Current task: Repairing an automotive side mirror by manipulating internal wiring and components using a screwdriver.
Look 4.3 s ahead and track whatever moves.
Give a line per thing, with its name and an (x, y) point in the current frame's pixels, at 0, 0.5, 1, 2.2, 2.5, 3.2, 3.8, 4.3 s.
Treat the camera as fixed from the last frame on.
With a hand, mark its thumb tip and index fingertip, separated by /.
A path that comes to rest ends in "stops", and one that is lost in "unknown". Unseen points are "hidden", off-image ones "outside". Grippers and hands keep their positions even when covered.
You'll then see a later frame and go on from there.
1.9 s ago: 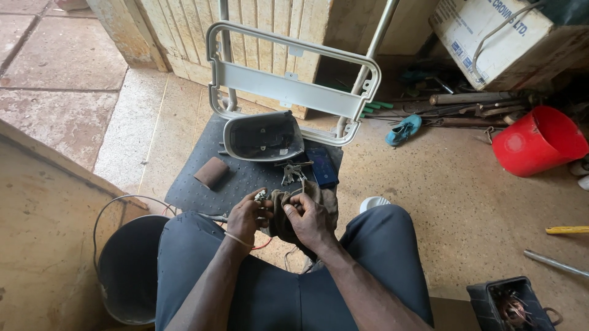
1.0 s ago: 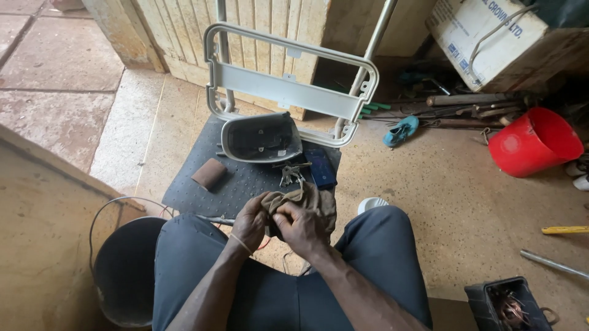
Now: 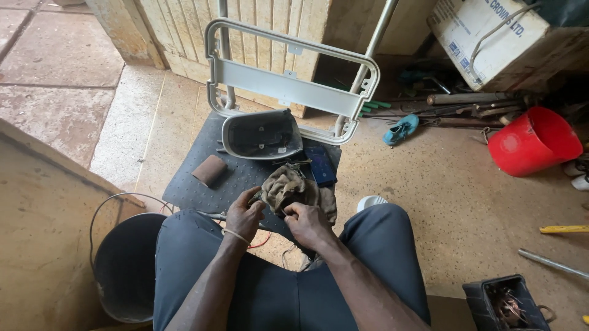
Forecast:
small metal contact component: (257, 198) (264, 198) (265, 200) (285, 210) (283, 209) (282, 208) stops
yellow-handled screwdriver: (289, 211) (296, 210) (296, 219) (308, 209) stops
left hand: (262, 204)/(261, 188) (260, 204)/(261, 188) (265, 207)/(263, 193) (282, 213)/(284, 206) (278, 209)/(279, 205) (276, 209)/(276, 202) (283, 214)/(279, 203) (281, 211)/(278, 204)
right hand: (289, 217)/(283, 212) (297, 214)/(294, 209) (303, 225)/(297, 223) (289, 202)/(294, 211) (289, 205)/(293, 215) (288, 204)/(292, 212) (294, 200)/(295, 213) (293, 200)/(294, 211)

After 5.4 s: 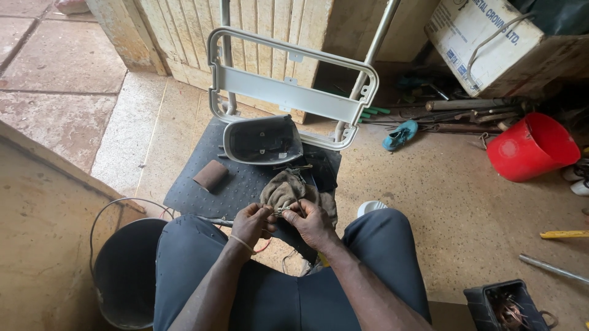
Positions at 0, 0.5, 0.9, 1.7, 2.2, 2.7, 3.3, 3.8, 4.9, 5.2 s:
small metal contact component: (280, 211) (279, 210) (279, 209) (282, 207) (282, 216) (284, 216) (287, 210) (269, 205) (266, 204) (263, 201)
yellow-handled screwdriver: (303, 212) (301, 213) (304, 210) (304, 209) (303, 211) (305, 213) (311, 223) (313, 224) (308, 231) (295, 227)
left hand: (272, 209)/(272, 209) (269, 209)/(271, 207) (273, 206)/(273, 209) (280, 208)/(272, 210) (282, 225)/(276, 224) (286, 224)/(279, 223) (290, 217)/(283, 210) (269, 212)/(264, 206) (266, 209)/(264, 201) (265, 207)/(263, 199)
right hand: (284, 212)/(288, 212) (283, 216)/(285, 210) (285, 206)/(287, 204) (282, 198)/(283, 203) (286, 206)/(286, 209) (287, 205)/(284, 204) (294, 203)/(294, 205) (307, 196)/(299, 211) (296, 215)/(291, 204) (292, 224)/(282, 217)

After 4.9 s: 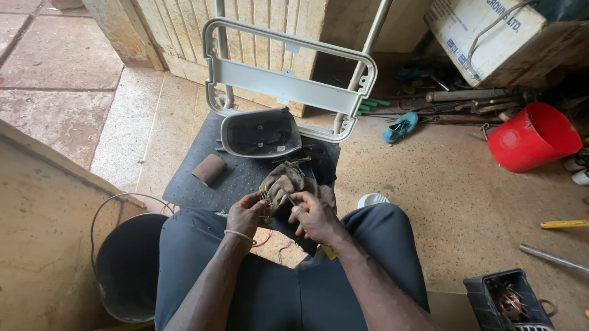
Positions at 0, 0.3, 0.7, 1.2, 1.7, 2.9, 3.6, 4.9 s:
small metal contact component: (265, 198) (262, 194) (261, 195) (258, 194) (256, 192) (249, 188) (239, 190) (240, 193)
yellow-handled screwdriver: (307, 223) (294, 220) (288, 216) (281, 216) (279, 221) (292, 233) (282, 221) (274, 225)
left hand: (265, 203)/(263, 194) (265, 201)/(263, 193) (263, 201)/(263, 195) (258, 198)/(266, 193) (255, 196)/(265, 195) (252, 199)/(258, 192) (230, 186)/(250, 183) (229, 184)/(250, 193)
right hand: (295, 208)/(290, 197) (290, 216)/(281, 210) (284, 213)/(275, 206) (282, 216)/(274, 206) (276, 219)/(268, 208) (287, 223)/(285, 207) (283, 227)/(282, 214) (277, 228)/(276, 222)

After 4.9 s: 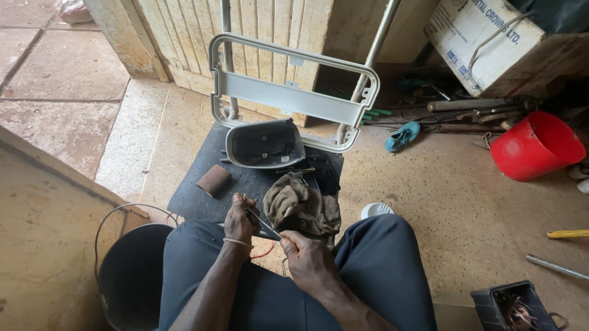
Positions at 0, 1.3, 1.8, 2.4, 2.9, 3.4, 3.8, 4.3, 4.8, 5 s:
small metal contact component: (245, 203) (239, 204) (239, 202) (238, 201) (239, 202) (268, 209) (269, 202) (247, 196) (267, 204) (273, 208)
yellow-handled screwdriver: (280, 236) (282, 237) (281, 238) (270, 243) (269, 248) (280, 228) (282, 221) (296, 225) (302, 222) (305, 220)
left hand: (234, 195)/(255, 204) (213, 192)/(248, 202) (214, 191)/(248, 199) (211, 192)/(247, 198) (217, 190)/(248, 199) (277, 223)/(277, 205) (273, 208)/(278, 201) (245, 200)/(250, 196) (258, 204)/(268, 200) (268, 210)/(274, 205)
right hand: (282, 239)/(281, 233) (281, 241)/(279, 230) (278, 243)/(277, 231) (276, 242)/(267, 257) (273, 246)/(264, 258) (284, 230)/(282, 241) (285, 221)/(279, 232) (297, 227)/(291, 236) (296, 225)/(296, 232) (298, 224)/(298, 229)

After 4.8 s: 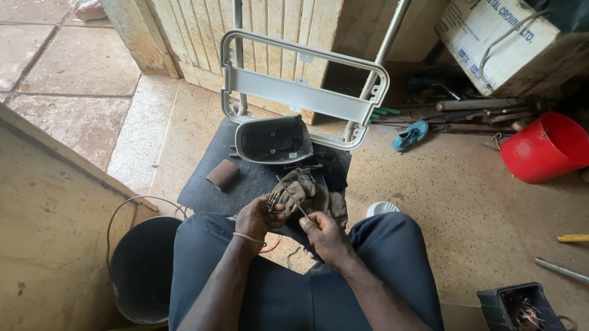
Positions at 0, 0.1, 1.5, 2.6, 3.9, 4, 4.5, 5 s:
small metal contact component: (273, 200) (280, 204) (300, 212) (270, 198) (246, 202) (245, 205) (243, 208) (229, 202)
yellow-handled screwdriver: (308, 218) (311, 216) (311, 208) (303, 208) (286, 225) (284, 226) (277, 235) (280, 214)
left hand: (265, 199)/(275, 196) (275, 205)/(281, 201) (296, 213)/(297, 207) (263, 197)/(267, 190) (224, 185)/(250, 198) (221, 186)/(248, 200) (225, 183)/(249, 203) (205, 185)/(232, 200)
right hand: (303, 220)/(302, 227) (305, 219)/(304, 224) (305, 215)/(304, 217) (307, 212)/(302, 215) (289, 227)/(287, 234) (286, 230)/(291, 239) (281, 237)/(286, 254) (285, 224)/(290, 224)

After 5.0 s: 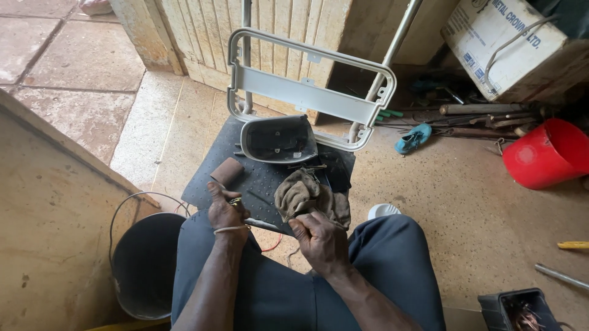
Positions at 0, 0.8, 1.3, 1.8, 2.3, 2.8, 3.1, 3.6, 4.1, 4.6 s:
small metal contact component: (235, 200) (248, 205) (251, 210) (258, 209) (257, 186) (299, 209) (302, 210) (304, 214) (303, 217) (299, 211)
yellow-handled screwdriver: (286, 214) (289, 224) (286, 233) (293, 229) (309, 224) (323, 204) (321, 207) (321, 209) (314, 217) (319, 209)
left hand: (212, 183)/(238, 199) (229, 181)/(253, 199) (239, 179)/(257, 205) (244, 181)/(258, 199) (251, 191)/(257, 180) (302, 218)/(301, 202) (302, 218)/(305, 206) (301, 220)/(304, 212) (298, 224)/(302, 215) (296, 219)/(299, 212)
right hand: (291, 224)/(295, 224) (290, 229)/(292, 229) (290, 234)/(289, 256) (290, 230)/(304, 248) (301, 226)/(310, 241) (312, 210)/(311, 211) (311, 212)/(310, 217) (309, 216)/(310, 221) (307, 218)/(307, 220) (307, 216)/(306, 216)

